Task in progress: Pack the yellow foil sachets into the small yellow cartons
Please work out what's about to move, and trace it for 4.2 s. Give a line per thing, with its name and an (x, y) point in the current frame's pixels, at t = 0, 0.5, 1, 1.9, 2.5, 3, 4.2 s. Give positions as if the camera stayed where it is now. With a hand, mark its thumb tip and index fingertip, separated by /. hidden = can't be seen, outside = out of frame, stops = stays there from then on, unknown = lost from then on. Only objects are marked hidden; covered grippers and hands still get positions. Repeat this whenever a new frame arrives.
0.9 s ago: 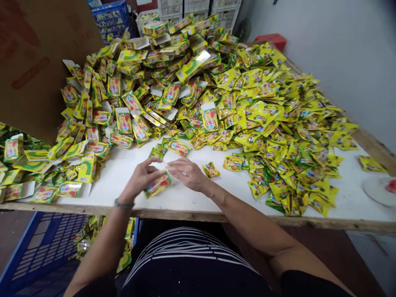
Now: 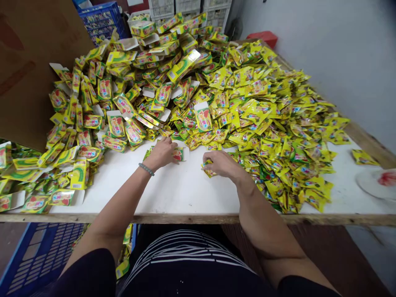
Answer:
small yellow carton: (178, 154) (169, 169) (135, 170) (153, 173) (154, 174) (155, 174) (150, 174)
yellow foil sachet: (209, 170) (181, 157) (141, 158) hidden hidden hidden hidden
green foil sachet: (160, 146) (160, 146) (158, 148) (165, 160) (162, 160) (162, 164) hidden
left hand: (178, 161)/(177, 149) (177, 160)/(173, 156) (142, 160)/(139, 157) (158, 166)/(157, 162) (162, 170)/(162, 163) (162, 169)/(163, 163) (155, 163)/(148, 157)
right hand: (205, 168)/(206, 166) (181, 151)/(189, 152) (164, 150)/(160, 149) (167, 160)/(164, 158) (162, 160)/(169, 157) (161, 160)/(167, 162) (158, 162)/(154, 163)

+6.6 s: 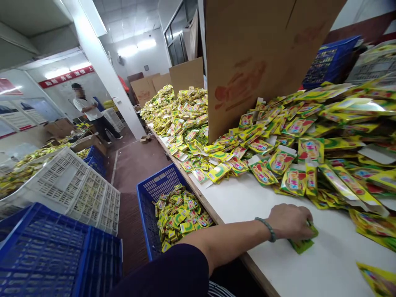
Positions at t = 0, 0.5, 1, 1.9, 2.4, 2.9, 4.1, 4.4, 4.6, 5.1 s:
green foil sachet: (303, 240) (305, 238) (333, 252) (363, 251) (381, 246) (382, 246) hidden hidden hidden hidden
yellow foil sachet: (379, 280) (376, 273) (374, 266) (386, 260) outside outside outside outside outside outside
left hand: (315, 236)/(311, 225) (326, 234)/(324, 226) (343, 239)/(347, 238) (376, 240)/(356, 230) (388, 259)/(356, 237) (395, 256)/(364, 237) (389, 259)/(361, 248) (390, 263)/(364, 251) (387, 272)/(369, 253) (386, 267)/(370, 250)

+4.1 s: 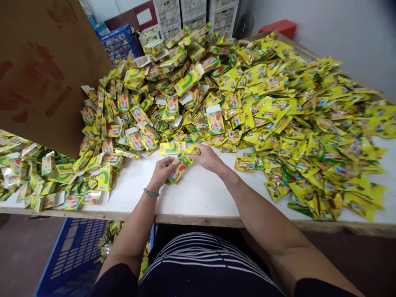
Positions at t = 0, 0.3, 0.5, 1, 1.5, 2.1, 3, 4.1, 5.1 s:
yellow foil sachet: (191, 152) (191, 155) (189, 153) (186, 153) (182, 160) (181, 160) hidden hidden hidden
left hand: (180, 162)/(179, 162) (182, 163)/(180, 163) (184, 167)/(181, 162) (183, 165)/(181, 160) (183, 168)/(181, 161) (182, 166)/(180, 159) (174, 156)/(167, 149) (177, 159)/(172, 155) unknown
right hand: (188, 155)/(191, 153) (188, 157)/(189, 155) (185, 156)/(187, 152) (182, 154)/(187, 152) (181, 159)/(185, 163) (184, 157)/(185, 158) (178, 156)/(177, 154) (180, 156)/(178, 155) (202, 138)/(199, 134)

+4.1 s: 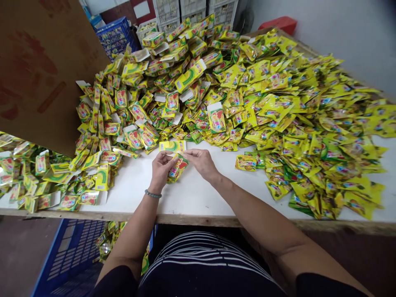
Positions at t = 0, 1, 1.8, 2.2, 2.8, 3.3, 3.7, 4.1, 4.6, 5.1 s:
small yellow carton: (177, 168) hidden (100, 208) stops
small yellow carton: (171, 147) (171, 147) (171, 147) (171, 147) (174, 144) (169, 143) (169, 148) (180, 164) (179, 166) (175, 163)
green foil sachet: hidden (165, 175) (174, 172) (178, 167) (182, 172) stops
green foil sachet: hidden hidden (186, 163) (191, 156) (195, 159) (195, 159) (195, 159) (195, 159) (196, 153) (198, 147)
yellow foil sachet: hidden hidden hidden hidden hidden (206, 145) (206, 146) (190, 151) (188, 153) (181, 152)
right hand: (180, 154)/(179, 153) (203, 136)/(199, 132) (199, 145)/(199, 146) (186, 163)/(188, 153) (224, 136)/(216, 133) (214, 139)/(211, 140) (206, 147)/(206, 142) (191, 143)/(195, 147) (188, 147)/(188, 147) (193, 148)/(196, 145)

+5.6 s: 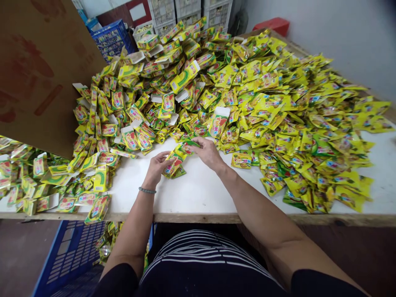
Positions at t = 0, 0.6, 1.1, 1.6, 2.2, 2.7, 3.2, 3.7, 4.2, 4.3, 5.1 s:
green foil sachet: (189, 146) (188, 149) (188, 158) (185, 156) (183, 151) (181, 155) hidden hidden hidden hidden hidden
right hand: (187, 145)/(189, 144) (187, 146)/(188, 146) (194, 154)/(185, 156) (184, 154)/(185, 147) (183, 154)/(187, 152) (182, 153)/(184, 157) (178, 150)/(177, 152) (177, 155)/(176, 150) (176, 154)/(173, 152) (177, 152)/(175, 150) (171, 160)/(167, 153)

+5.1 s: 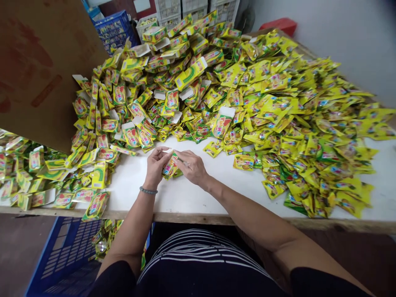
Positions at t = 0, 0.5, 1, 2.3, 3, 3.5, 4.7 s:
small yellow carton: (171, 167) (94, 218) hidden hidden hidden hidden hidden
green foil sachet: (181, 172) (181, 172) (181, 166) (182, 155) (186, 155) (193, 148) hidden
yellow foil sachet: (213, 148) (211, 148) (202, 158) (188, 151) (191, 152) (198, 144) (184, 155)
small yellow carton: hidden hidden hidden hidden (163, 165) (181, 160) (177, 168)
left hand: (173, 154)/(168, 150) (113, 199)/(105, 196) (181, 167)/(175, 163) (135, 148)/(127, 148) (161, 171)/(153, 160) (185, 162)/(179, 162) (184, 164)/(182, 159)
right hand: (174, 160)/(168, 152) (208, 147)/(209, 143) (199, 159)/(204, 150) (181, 152)/(190, 154) (185, 151)/(192, 153) (191, 144)/(194, 145) (183, 151)/(182, 158)

